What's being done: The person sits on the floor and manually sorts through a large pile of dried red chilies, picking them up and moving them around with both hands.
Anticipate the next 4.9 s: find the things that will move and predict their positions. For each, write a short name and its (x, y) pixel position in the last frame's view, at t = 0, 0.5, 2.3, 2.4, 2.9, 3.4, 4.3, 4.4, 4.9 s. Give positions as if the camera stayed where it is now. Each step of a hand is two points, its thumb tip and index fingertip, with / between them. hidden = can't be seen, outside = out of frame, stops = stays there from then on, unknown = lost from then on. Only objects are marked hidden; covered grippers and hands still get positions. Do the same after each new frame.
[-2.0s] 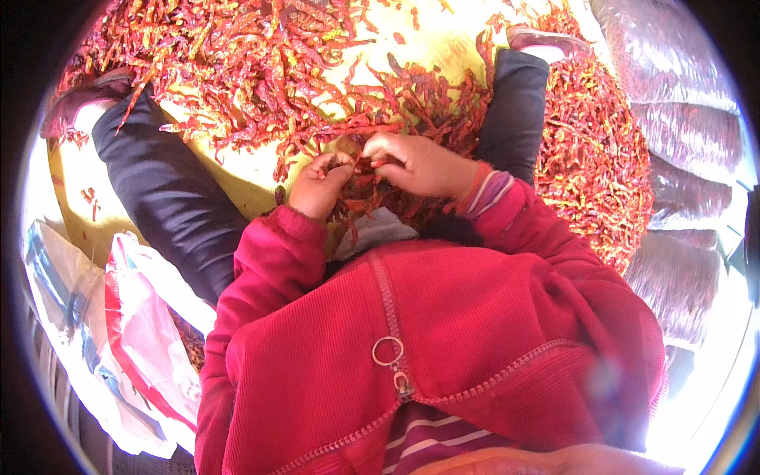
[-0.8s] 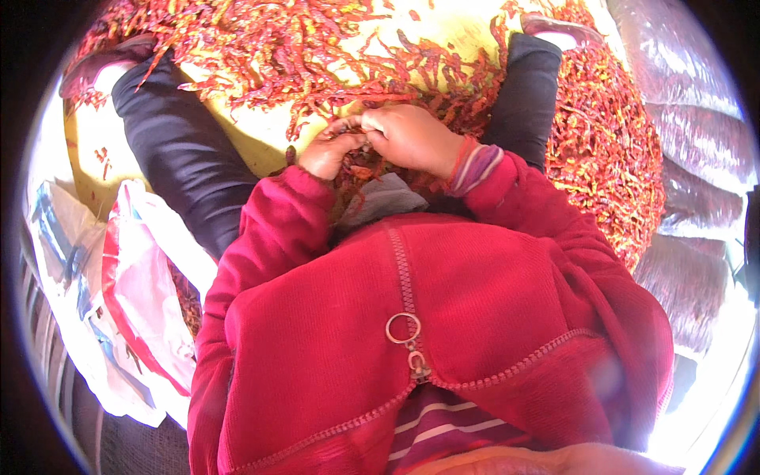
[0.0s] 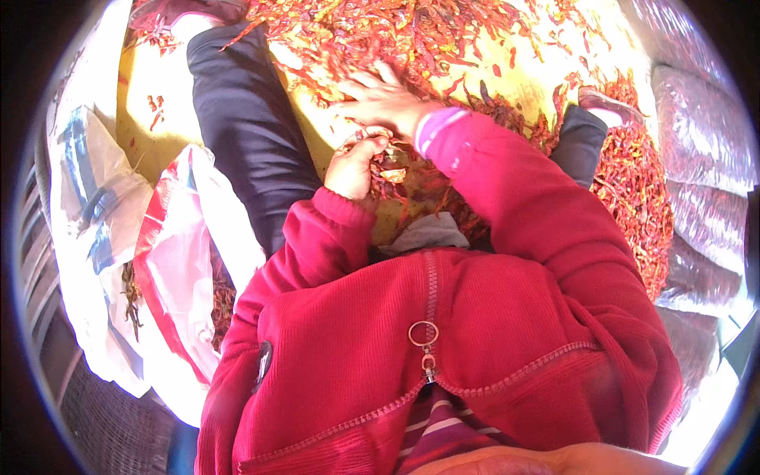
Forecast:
handful of pale and red dried chilies: (386, 169) (399, 192) (409, 178) (407, 179) (403, 187) (411, 199) (224, 310) hidden hidden
left hand: (381, 139)/(386, 131) (399, 159)/(404, 153) (412, 148)/(423, 152) (412, 149)/(424, 152) (416, 159)/(430, 153) (424, 165)/(436, 157) (217, 300)/(203, 292) (221, 303)/(207, 287) (236, 318)/(228, 298)
right hand: (363, 117)/(338, 106) (481, 187)/(472, 168) (425, 148)/(418, 152) (424, 146)/(417, 150) (413, 139)/(402, 141) (432, 135)/(417, 140) (461, 161)/(451, 154) (433, 144)/(424, 134) (307, 99)/(289, 88)

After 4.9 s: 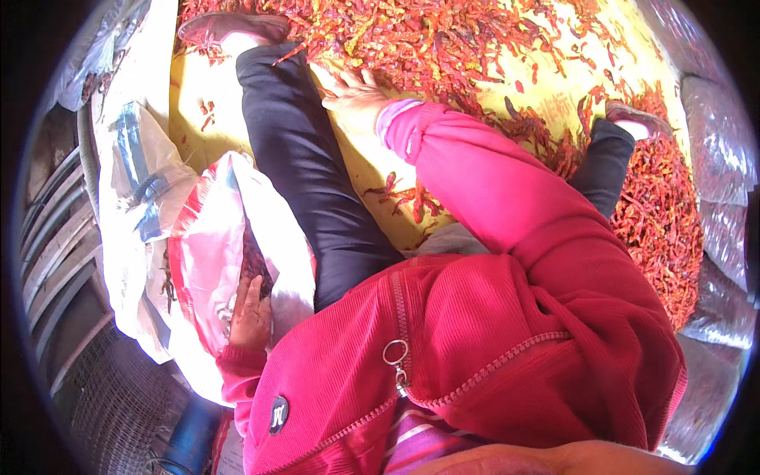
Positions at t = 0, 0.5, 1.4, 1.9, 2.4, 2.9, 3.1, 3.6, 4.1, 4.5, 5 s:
left hand: (263, 300)/(258, 282) (310, 259)/(308, 236) (440, 212)/(451, 189) (442, 208)/(447, 191) (441, 206)/(445, 188) (443, 188)/(444, 184) (442, 163)/(453, 170) (443, 173)/(453, 173) (438, 173)/(447, 171) (439, 170)/(446, 168) (445, 161)/(456, 163)
right hand: (342, 112)/(326, 101) (508, 179)/(504, 171) (467, 118)/(452, 97) (492, 132)/(485, 111) (513, 100)/(514, 84) (492, 139)/(490, 128) (466, 168)/(470, 160) (487, 122)/(489, 121) (482, 122)/(487, 116) (499, 140)/(504, 142) (455, 170)/(457, 169)

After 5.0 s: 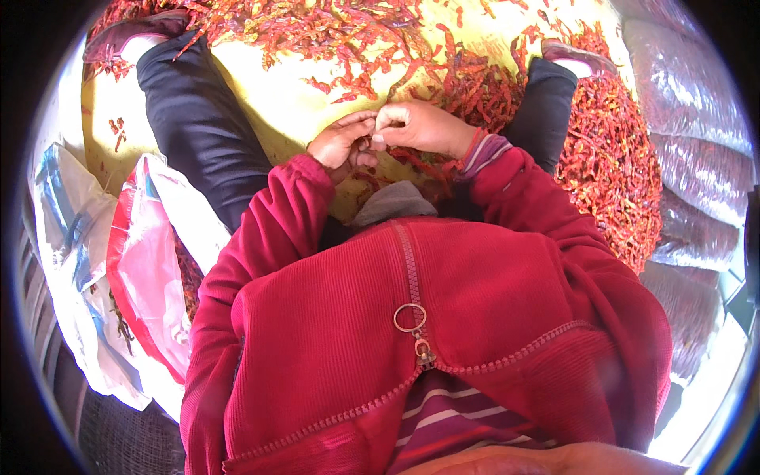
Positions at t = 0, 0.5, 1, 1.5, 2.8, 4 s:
small bunch of dried chili scraps and stems: (360, 145) (358, 144) (344, 132) (348, 136) (350, 140) (352, 142)
left hand: (370, 120)/(383, 120) (369, 121)/(378, 124) (343, 102)/(360, 110) (352, 110)/(361, 117) (356, 119)/(365, 113) (365, 117)/(370, 121)
right hand: (382, 128)/(385, 127) (387, 51)/(385, 47) (361, 109)/(367, 106) (344, 67)/(341, 63) (422, 44)/(429, 27) (403, 82)/(390, 70)

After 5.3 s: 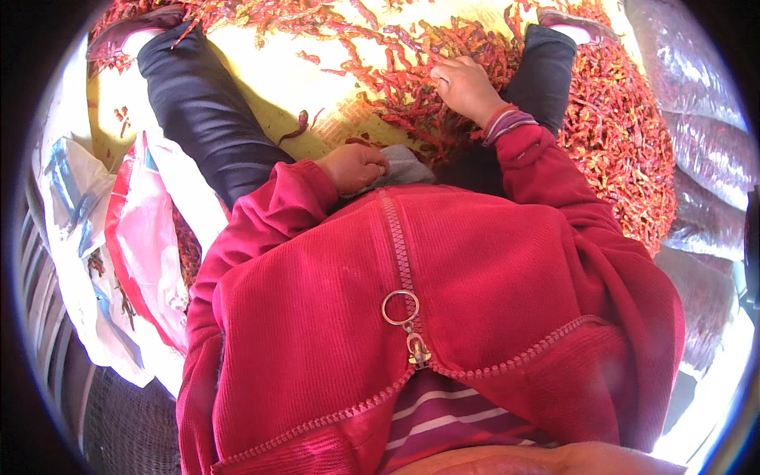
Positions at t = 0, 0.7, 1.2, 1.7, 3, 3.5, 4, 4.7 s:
small bunch of dried chili scraps and stems: hidden (356, 146) (348, 174) (345, 157) (341, 140) (342, 136) (339, 132) (349, 133)
left hand: (379, 171)/(382, 172) (362, 129)/(364, 137) (353, 170)/(362, 170) (359, 137)/(365, 142) (355, 112)/(352, 130) (356, 107)/(351, 127) (349, 105)/(354, 113) (359, 107)/(363, 113)
right hand: (439, 79)/(435, 75) (366, 133)/(365, 131) (312, 124)/(296, 117) (425, 104)/(417, 95) (357, 36)/(346, 17) (373, 63)/(359, 54) (337, 29)/(336, 22) (380, 62)/(373, 54)

